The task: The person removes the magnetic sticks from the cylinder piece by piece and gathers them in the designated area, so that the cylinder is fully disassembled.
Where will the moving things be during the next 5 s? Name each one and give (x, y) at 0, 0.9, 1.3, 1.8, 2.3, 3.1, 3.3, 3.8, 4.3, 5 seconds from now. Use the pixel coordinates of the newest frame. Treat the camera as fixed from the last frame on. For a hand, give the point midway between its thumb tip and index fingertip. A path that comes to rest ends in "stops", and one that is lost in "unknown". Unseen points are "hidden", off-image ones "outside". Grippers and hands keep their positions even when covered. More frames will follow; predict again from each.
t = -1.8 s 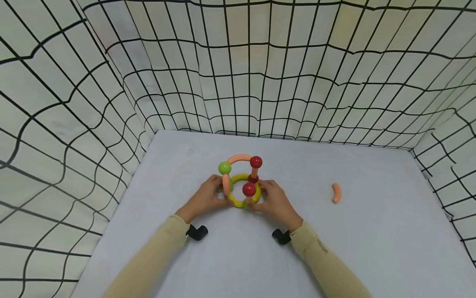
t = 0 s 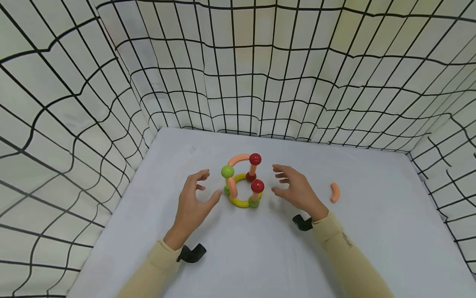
red magnetic ball: (257, 186) (257, 186) (257, 186) (258, 185) (257, 184) (270, 170) (279, 169) (301, 169) (304, 170) (298, 169)
left hand: (208, 182) (246, 198) (249, 194) (250, 191) (248, 191) (249, 192) stops
right hand: (263, 177) (252, 183) (245, 188) (245, 187) (245, 186) (259, 170) (268, 169) (289, 168) (294, 169) (287, 167)

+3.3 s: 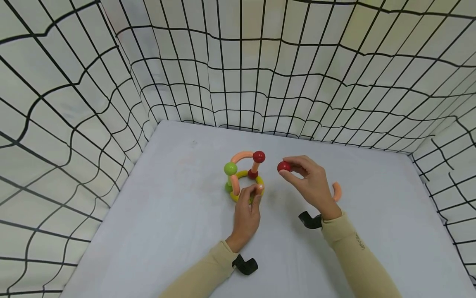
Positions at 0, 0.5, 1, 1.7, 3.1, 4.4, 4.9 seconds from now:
red magnetic ball: (284, 168) (305, 169) (308, 169) (301, 167) stops
left hand: (253, 190) (252, 190) (252, 191) (253, 193) (255, 193) (252, 194) (247, 199)
right hand: (272, 168) (293, 167) (297, 167) (290, 165) (285, 171) (250, 191) (250, 190)

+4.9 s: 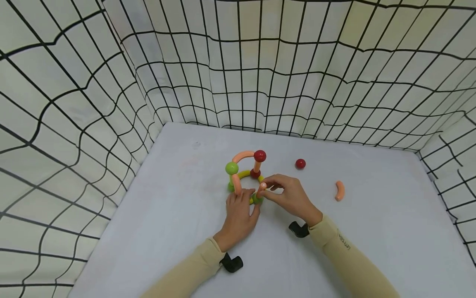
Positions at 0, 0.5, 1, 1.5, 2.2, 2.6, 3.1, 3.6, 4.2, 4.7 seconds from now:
straight peach magnetic stick: (261, 190) (261, 189) (261, 188) (260, 187) (263, 185) (263, 185) (264, 184) (272, 180) (295, 182) (317, 181)
right hand: (251, 189) (251, 189) (251, 187) (250, 187) (253, 183) (254, 182) (256, 178) (264, 175) (287, 174) (309, 173)

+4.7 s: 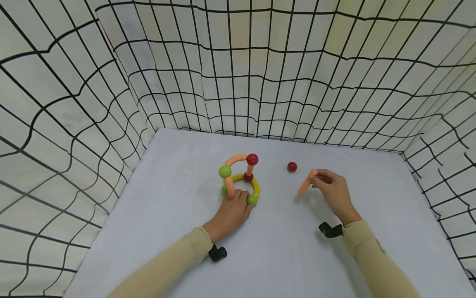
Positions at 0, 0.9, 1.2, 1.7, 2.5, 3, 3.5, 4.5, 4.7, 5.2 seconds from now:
straight peach magnetic stick: (307, 182) (344, 184) (348, 186) (342, 193) (348, 196) stops
left hand: (241, 201) (241, 201) (241, 201) (240, 200) (240, 201) (236, 203) (233, 209) (212, 193) (214, 188) (220, 188)
right hand: (300, 175) (338, 176) (340, 178) (332, 184) (337, 186) (338, 184) (335, 178) (291, 183) (276, 186) (248, 190)

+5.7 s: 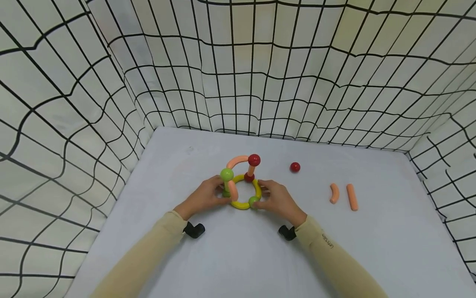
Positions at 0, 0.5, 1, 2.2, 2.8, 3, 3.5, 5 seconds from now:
curved peach magnetic stick: (233, 190) (240, 193) (244, 195) (247, 196) (253, 199) stops
left hand: (224, 194) (224, 196) (224, 197) (228, 195) (229, 199) (228, 198) (219, 185) (234, 192)
right hand: (244, 192) (247, 190) (248, 190) (248, 194) (250, 194) (251, 193) (261, 185) (244, 201)

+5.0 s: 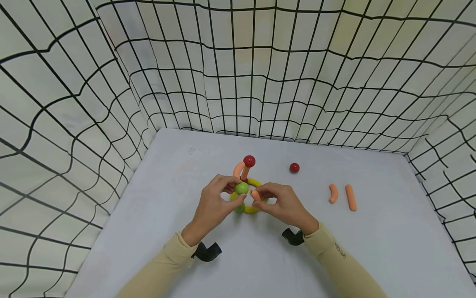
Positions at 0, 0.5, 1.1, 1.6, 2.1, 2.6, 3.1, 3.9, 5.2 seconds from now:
curved peach magnetic stick: (256, 196) (266, 191) (295, 186) (312, 185) (318, 187) (321, 188) (321, 189) hidden (319, 189)
left hand: (234, 190) (233, 189) (231, 189) (230, 189) (231, 189) (231, 188) (231, 189) (231, 189) (220, 174)
right hand: (244, 200) (254, 193) (284, 186) (301, 183) (308, 183) (312, 185) (313, 187) (284, 183) (230, 189)

